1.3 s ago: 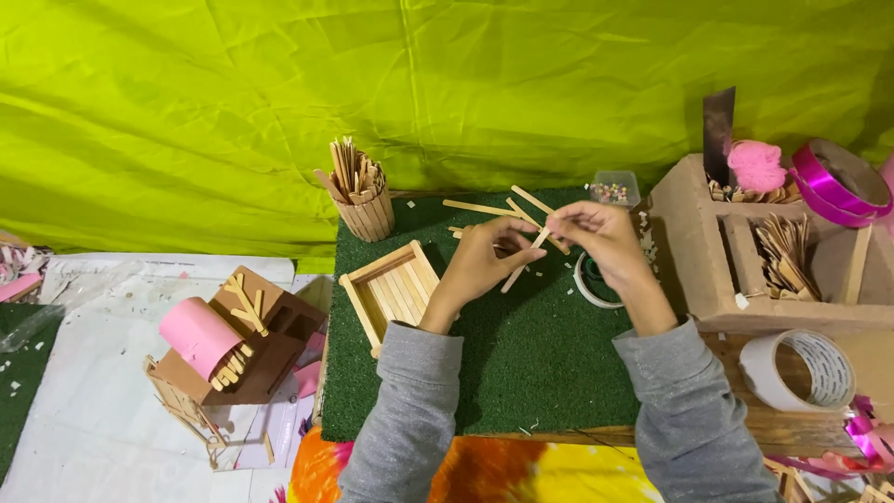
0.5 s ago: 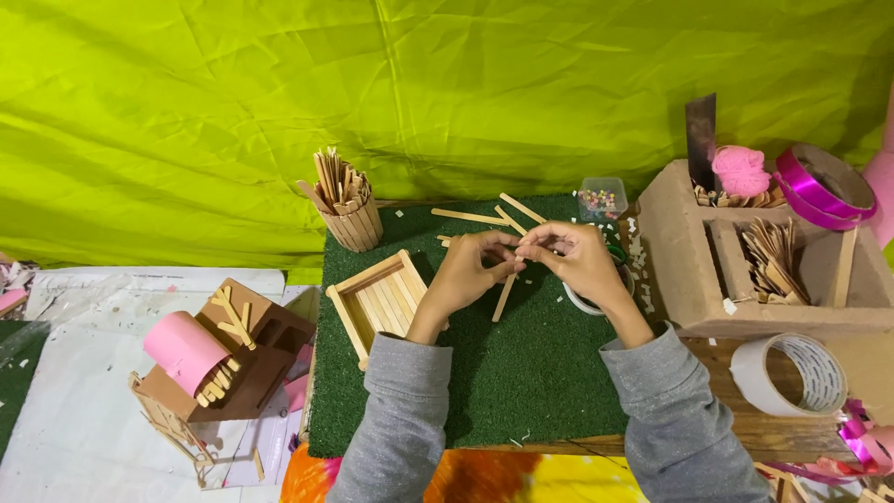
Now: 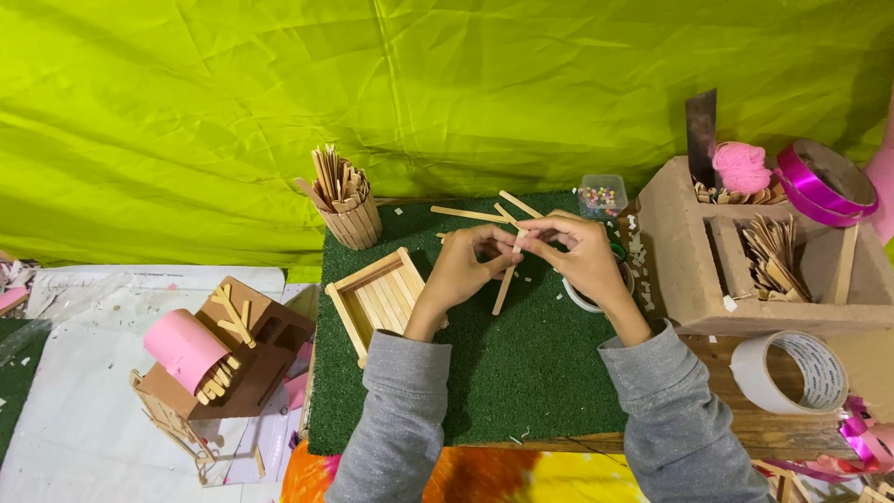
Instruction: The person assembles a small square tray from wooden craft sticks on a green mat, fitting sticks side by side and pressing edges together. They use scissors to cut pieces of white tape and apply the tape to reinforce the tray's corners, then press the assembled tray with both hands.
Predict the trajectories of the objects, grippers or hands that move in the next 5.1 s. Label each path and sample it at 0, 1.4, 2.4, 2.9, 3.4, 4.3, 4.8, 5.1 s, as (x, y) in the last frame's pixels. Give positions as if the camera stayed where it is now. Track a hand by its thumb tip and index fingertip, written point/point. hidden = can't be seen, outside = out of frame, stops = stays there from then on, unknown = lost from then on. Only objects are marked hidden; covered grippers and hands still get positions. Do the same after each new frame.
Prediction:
right hand: (522, 244)/(518, 229) (528, 251)/(526, 235) (528, 245)/(520, 242) (528, 245)/(520, 242) (530, 244)/(521, 241) (528, 243)/(520, 237) (533, 239)/(528, 243) (540, 237)/(537, 238)

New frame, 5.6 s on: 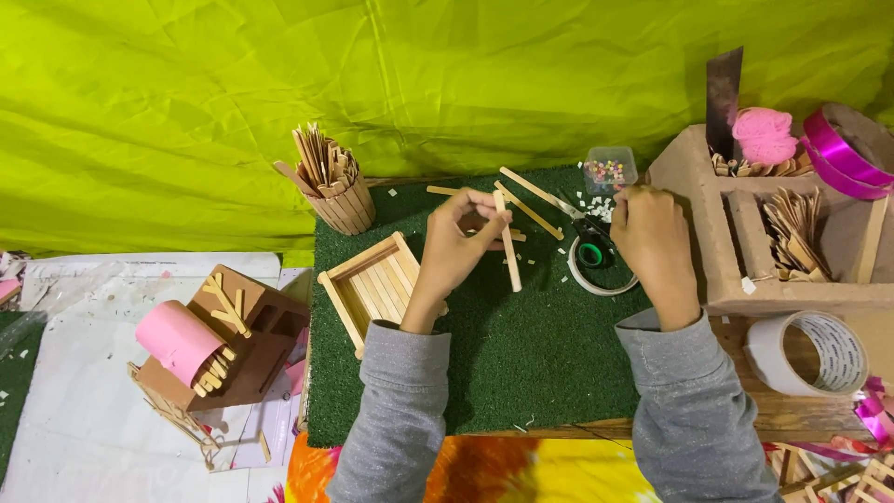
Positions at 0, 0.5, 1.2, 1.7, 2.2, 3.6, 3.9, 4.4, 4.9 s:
wooden craft stick with taped ends: (507, 240) (509, 214) (508, 208) (510, 206) (524, 264) (516, 265) stops
left hand: (507, 217)/(500, 207) (485, 198)/(471, 197) (483, 197)/(466, 197) (482, 197)/(466, 197) (534, 259)/(535, 237) (525, 248)/(528, 228) stops
right hand: (623, 207)/(616, 207) (622, 201)/(610, 196) (614, 203)/(596, 193) (573, 211)/(565, 192) (554, 226)/(551, 199) (546, 223)/(538, 221) stops

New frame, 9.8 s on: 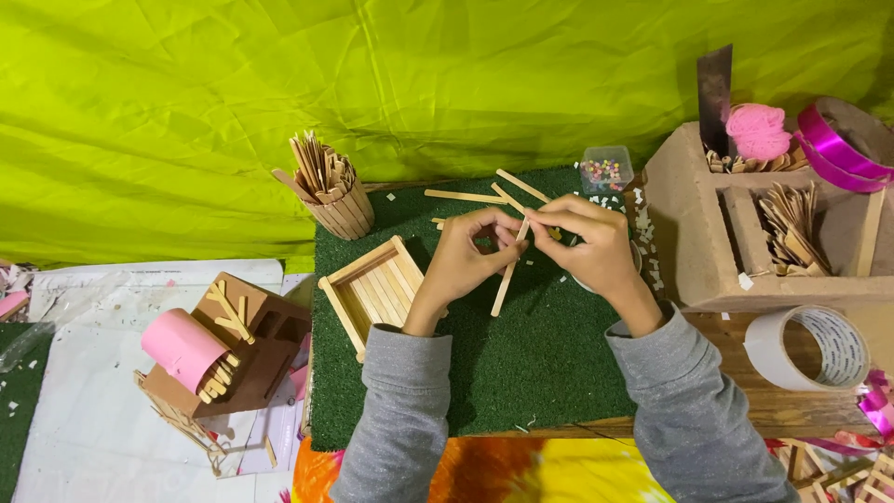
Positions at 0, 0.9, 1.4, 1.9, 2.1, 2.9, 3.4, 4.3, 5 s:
square craft-stick tray: (374, 293) (374, 293) (374, 293) (374, 293) (374, 293) (374, 293) (374, 293) (405, 306) (420, 354)
wooden craft stick with taped ends: (510, 267) (510, 261) (510, 260) (517, 240) (505, 230) (446, 332) (447, 364) (460, 246) (452, 267)
left hand: (521, 249)/(521, 230) (522, 244)/(520, 224) (520, 245)/(521, 225) (519, 225)/(513, 211) (501, 214)/(492, 200) (412, 353)/(407, 360) (414, 377)/(397, 360) (416, 353)/(414, 346) (424, 417)/(409, 416)
right hand: (535, 219)/(529, 218) (531, 219)/(532, 215) (563, 197)/(561, 201) (617, 195)/(620, 197) (589, 205)/(596, 208) (476, 331)/(463, 319) (485, 352)/(475, 342) (494, 271)/(492, 252) (488, 288)/(486, 270)

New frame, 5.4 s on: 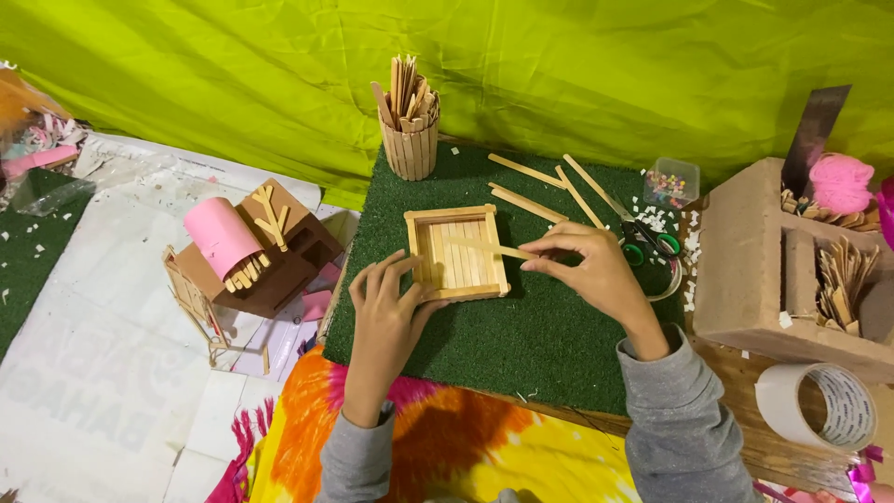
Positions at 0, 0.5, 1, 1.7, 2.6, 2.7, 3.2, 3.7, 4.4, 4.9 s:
wooden craft stick with taped ends: (489, 247) (460, 284) (459, 288) stops
left hand: (444, 302)/(428, 289) (426, 312)/(387, 274) (419, 314)/(392, 284) (418, 309)/(396, 282) (418, 311)/(401, 287) (418, 310)/(402, 289) (419, 309)/(416, 289) stops
right hand: (525, 268)/(521, 247) (509, 290)/(497, 276) (506, 295)/(491, 280) (505, 296)/(493, 283) (505, 296)/(494, 282) (505, 295)/(495, 283) (505, 295)/(494, 281) (511, 293)/(496, 282) (515, 293)/(505, 284) (516, 303)/(509, 291)

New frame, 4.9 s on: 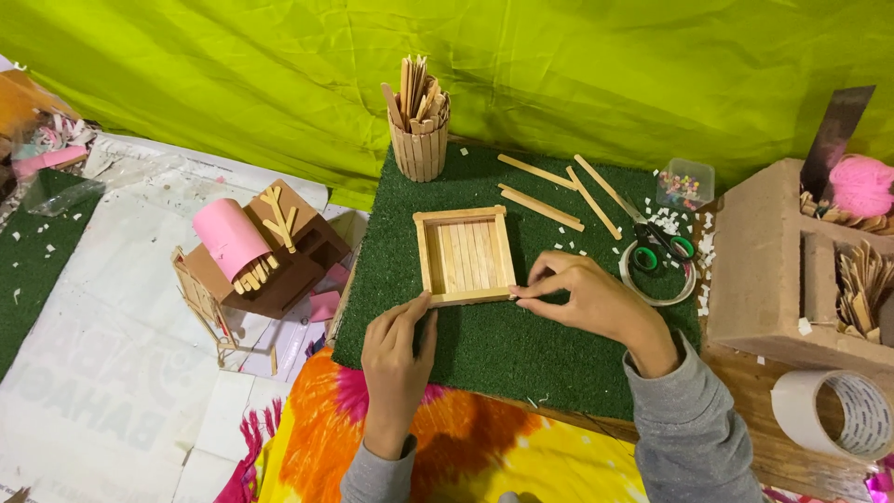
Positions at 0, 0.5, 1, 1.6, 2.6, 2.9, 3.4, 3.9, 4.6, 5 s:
square craft-stick tray: (465, 256) (465, 256) (464, 258) (448, 246) (446, 236) stops
wooden craft stick with taped ends: (471, 295) (476, 297) (443, 274) (404, 245) stops
plain wooden craft stick: (542, 211) (542, 211) (542, 211) (544, 211) (566, 280) (570, 287) stops
plain wooden craft stick: (539, 203) (539, 203) (539, 203) (539, 203) (548, 247) (552, 245) (558, 242) (578, 256) (642, 255) (642, 255)
left hand: (429, 315)/(423, 295) (471, 316)/(437, 289) (515, 289)/(496, 279) (437, 294)/(429, 283) (520, 287)/(522, 268) (525, 287)/(526, 270) (536, 302)/(526, 279) (552, 299)/(526, 262) (536, 302)/(535, 281) (582, 260)/(561, 251)
right hand: (525, 307)/(518, 295) (525, 307)/(517, 298) (565, 234)/(560, 239) (573, 232)/(572, 226) (596, 282)/(586, 283) (599, 287)/(592, 289) (647, 257)/(642, 241) (667, 264)/(685, 235) (678, 261)/(686, 199) (674, 247)/(670, 199)

